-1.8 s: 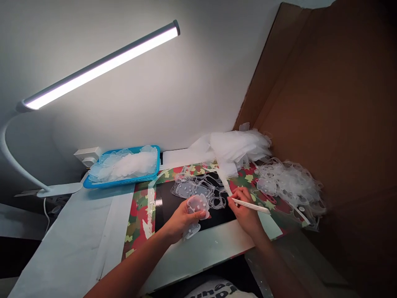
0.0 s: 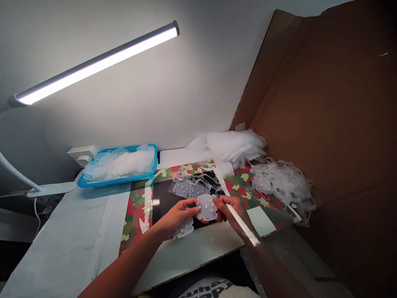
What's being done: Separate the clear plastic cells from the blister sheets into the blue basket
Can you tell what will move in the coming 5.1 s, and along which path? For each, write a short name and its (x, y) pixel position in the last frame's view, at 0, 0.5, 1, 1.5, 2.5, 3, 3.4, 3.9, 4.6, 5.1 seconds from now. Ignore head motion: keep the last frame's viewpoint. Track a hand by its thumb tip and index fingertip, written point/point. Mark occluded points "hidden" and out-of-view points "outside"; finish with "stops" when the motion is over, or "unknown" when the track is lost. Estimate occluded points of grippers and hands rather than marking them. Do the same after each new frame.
white craft knife: (242, 224) (242, 226) (237, 230) (234, 231) (223, 221) (212, 200) (211, 203) (210, 210) (252, 186) (224, 196)
clear plastic cell: hidden hidden hidden hidden (195, 195) (195, 195) (195, 195) (195, 195) (223, 175) (187, 197)
left hand: (201, 207)/(204, 207) (200, 205)/(205, 207) (202, 212)/(204, 209) (204, 215)/(207, 214) (181, 208)/(181, 200) (187, 219)/(191, 205) (186, 220)/(191, 206) (184, 220)/(191, 206) (183, 221)/(190, 207) (196, 190)/(194, 195)
right hand: (213, 199)/(219, 214) (215, 200)/(221, 215) (210, 202)/(217, 218) (207, 205)/(213, 219) (213, 207)/(213, 206) (196, 199)/(197, 200) (196, 204)/(199, 208) (197, 206)/(196, 209) (230, 176)/(233, 183) (204, 194)/(208, 198)

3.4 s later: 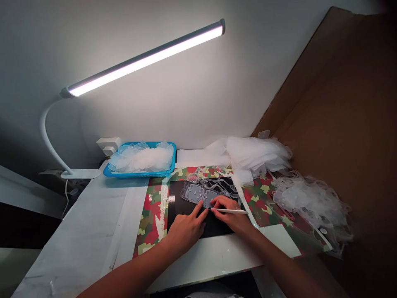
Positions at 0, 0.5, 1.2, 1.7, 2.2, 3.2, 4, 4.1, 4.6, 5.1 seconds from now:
white craft knife: (230, 211) (227, 218) (278, 200) (246, 207) (238, 191) (261, 219) (259, 214) (259, 215) (256, 215) (249, 213)
cut-up clear blister sheet remnant: (207, 190) (207, 190) (215, 194) (214, 190) (213, 194) (211, 188) stops
clear plastic cell: (210, 199) (210, 199) (241, 183) (203, 200) (210, 217) (211, 215) (213, 214) (213, 214) (209, 215) (207, 214)
left hand: (201, 223)/(206, 210) (198, 223)/(206, 210) (198, 225)/(206, 211) (214, 195)/(210, 199) (205, 213)/(208, 219) unknown
right hand: (214, 209)/(216, 214) (213, 211)/(212, 215) (252, 186)/(254, 193) (225, 201)/(228, 206) (219, 194)/(225, 197) (231, 211)/(232, 216) (230, 206)/(232, 212) (230, 206)/(233, 212) (227, 208)/(231, 214) (223, 208)/(226, 213)

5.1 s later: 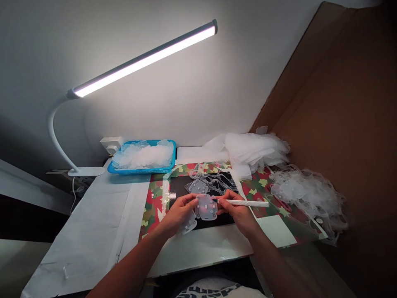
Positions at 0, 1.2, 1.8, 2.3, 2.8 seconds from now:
white craft knife: (245, 203) (208, 200) (225, 197) (228, 226) (222, 194)
stack of clear plastic cells: (188, 224) hidden hidden hidden (179, 229)
clear plastic cell: (198, 188) (198, 188) (203, 184) (195, 204) (197, 213)
left hand: (198, 198)/(202, 201) (191, 211)/(192, 197) (189, 212)/(192, 197) unknown
right hand: (221, 199)/(223, 204) (196, 195)/(197, 199) (214, 185)/(211, 185) (205, 213)/(205, 216) (202, 197)/(206, 203)

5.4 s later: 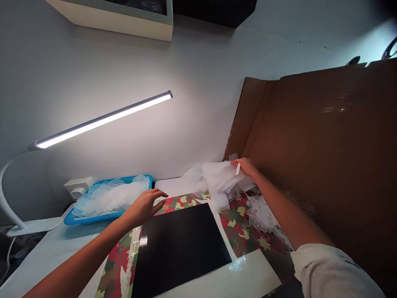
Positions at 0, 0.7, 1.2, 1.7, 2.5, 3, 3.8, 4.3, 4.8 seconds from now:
white craft knife: hidden (231, 247) (220, 247) (207, 213) (239, 285) (226, 237) (210, 212) outside outside
full clear blister sheet: hidden (197, 248) (185, 253) (182, 224) (185, 261) (181, 263) (182, 246) (180, 258) (173, 269)
left hand: (167, 201)/(169, 199) (182, 231)/(182, 225) unknown

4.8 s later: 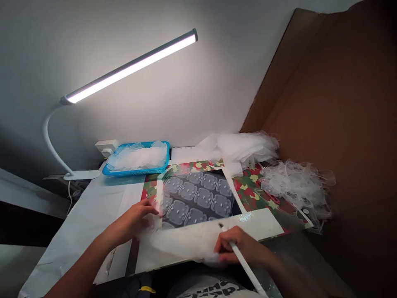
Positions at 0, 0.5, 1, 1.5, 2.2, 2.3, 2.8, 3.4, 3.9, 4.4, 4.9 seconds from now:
white craft knife: (245, 265) (251, 195) (240, 201) (236, 208) (253, 196) (256, 184) (243, 178) (224, 192) (224, 196) (250, 189) (234, 170)
clear plastic cell: hidden hidden hidden hidden hidden hidden hidden hidden hidden (221, 181) (213, 184)
left hand: (150, 217)/(159, 214) (214, 213)/(220, 199) (213, 215)/(220, 200) (212, 215)/(219, 201) (222, 184)/(219, 191) (221, 191)/(220, 192) (222, 189)/(221, 193) (201, 200)/(205, 192) (200, 201)/(206, 193) (206, 186)/(206, 190) (208, 186)/(210, 185)
right hand: (221, 260)/(232, 255) (231, 189)/(228, 191) (225, 198)/(227, 202) (223, 199)/(223, 203) (230, 189)/(232, 195) (233, 182)/(234, 187) (229, 180)/(235, 184) (213, 189)/(213, 192) (210, 192)/(210, 196) (232, 181)/(233, 186) (218, 175)/(223, 179)

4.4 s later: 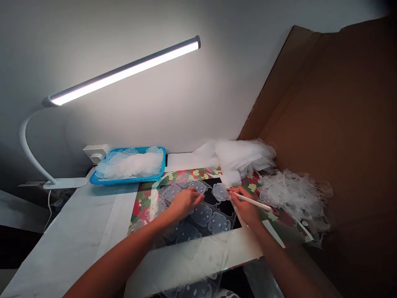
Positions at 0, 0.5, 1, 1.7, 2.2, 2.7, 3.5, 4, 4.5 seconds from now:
white craft knife: (252, 201) (234, 180) (231, 178) (213, 193) (212, 202) (247, 186) (210, 192) (224, 193) (217, 174)
full clear blister sheet: (189, 230) (192, 229) (190, 227) (187, 228) (186, 228) (189, 225) (189, 226) (193, 222) (196, 221)
clear plastic cell: (221, 192) (212, 195) hidden hidden hidden hidden hidden hidden hidden
left hand: (205, 197)/(205, 201) (207, 196)/(209, 195) (196, 181)/(198, 182) (194, 205)/(196, 195) (192, 205)/(195, 196) (190, 204)/(194, 195) (189, 207)/(193, 196) (201, 180)/(196, 189) (201, 186)/(199, 187)
right hand: (232, 192)/(233, 197) (218, 185)/(222, 189) (218, 183)/(224, 187) (201, 192)/(203, 196) (200, 195)/(200, 199) (226, 180)/(226, 185) (204, 184)/(202, 187) (207, 187)/(210, 193) (203, 179)/(209, 182)

